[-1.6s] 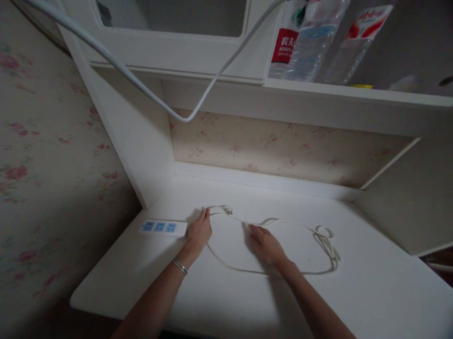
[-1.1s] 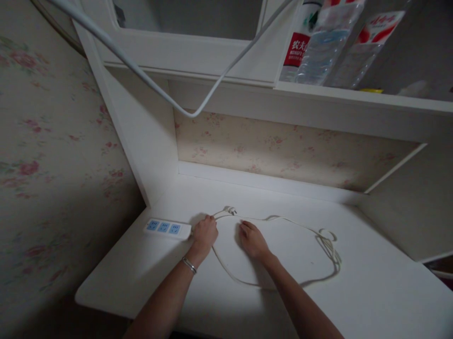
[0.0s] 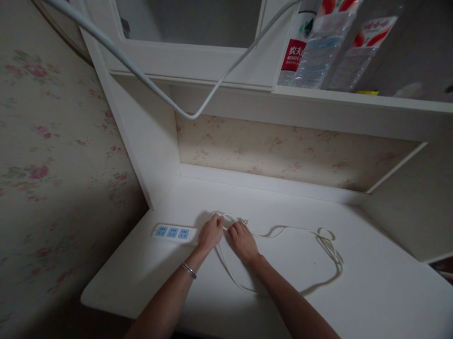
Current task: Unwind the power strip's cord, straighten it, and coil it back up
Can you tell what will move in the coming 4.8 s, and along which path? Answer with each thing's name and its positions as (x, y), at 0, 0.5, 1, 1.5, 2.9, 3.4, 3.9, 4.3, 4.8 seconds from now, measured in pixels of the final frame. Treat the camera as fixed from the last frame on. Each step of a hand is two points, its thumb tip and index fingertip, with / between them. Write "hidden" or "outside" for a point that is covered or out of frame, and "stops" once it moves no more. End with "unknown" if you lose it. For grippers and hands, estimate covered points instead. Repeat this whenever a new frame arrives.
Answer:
white power strip with cord: (176, 233) (177, 235) (177, 236) (172, 237) (163, 241) (162, 240) (164, 242) (163, 244) (165, 245)
left hand: (222, 218)/(222, 222) (225, 219)/(227, 222) (227, 220)/(225, 227) (225, 221)/(220, 231) (236, 204)/(232, 216) (229, 196)/(227, 206) (236, 210)/(236, 213) (221, 232)/(218, 225) (218, 238)/(217, 232)
right hand: (231, 234)/(228, 233) (227, 235)/(220, 227) (243, 235)/(245, 239) (334, 224)/(331, 224) unknown

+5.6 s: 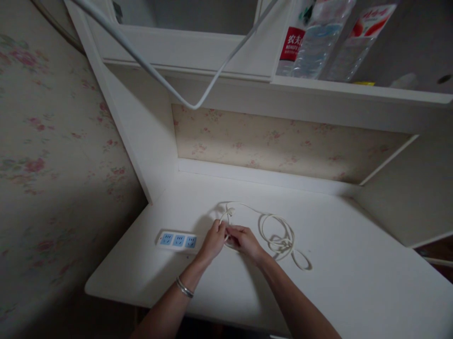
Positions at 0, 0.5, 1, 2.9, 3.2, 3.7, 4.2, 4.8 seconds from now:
left hand: (225, 222)/(227, 229) (220, 218)/(224, 221) (227, 220)/(233, 231) (223, 227)/(223, 217) (215, 234)/(216, 231) (218, 235)/(225, 237) (219, 224)/(221, 222) (220, 231)/(226, 229)
right hand: (227, 229)/(229, 238) (229, 221)/(229, 224) (228, 221)/(220, 217) (321, 263)/(331, 273) (276, 239)/(283, 256) (223, 223)/(222, 228) (223, 226)/(218, 234) (228, 225)/(221, 217)

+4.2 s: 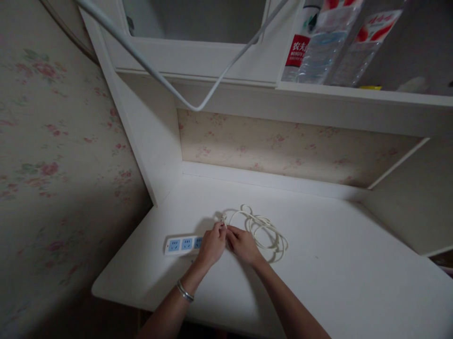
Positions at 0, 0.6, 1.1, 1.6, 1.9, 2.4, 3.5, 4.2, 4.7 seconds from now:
left hand: (224, 228)/(225, 226) (224, 234)/(230, 232) (227, 233)/(228, 239) (227, 229)/(227, 234) (227, 228)/(226, 234) (223, 230)/(228, 234) (224, 229)/(223, 222) (224, 222)/(224, 223) (229, 227)/(227, 235)
right hand: (228, 230)/(223, 237) (233, 228)/(225, 220) (263, 210)/(262, 214) (324, 231)/(319, 228) (308, 269)/(298, 266) (243, 224)/(246, 236) (231, 229)/(223, 223) (227, 230)/(230, 225) (260, 219)/(264, 221)

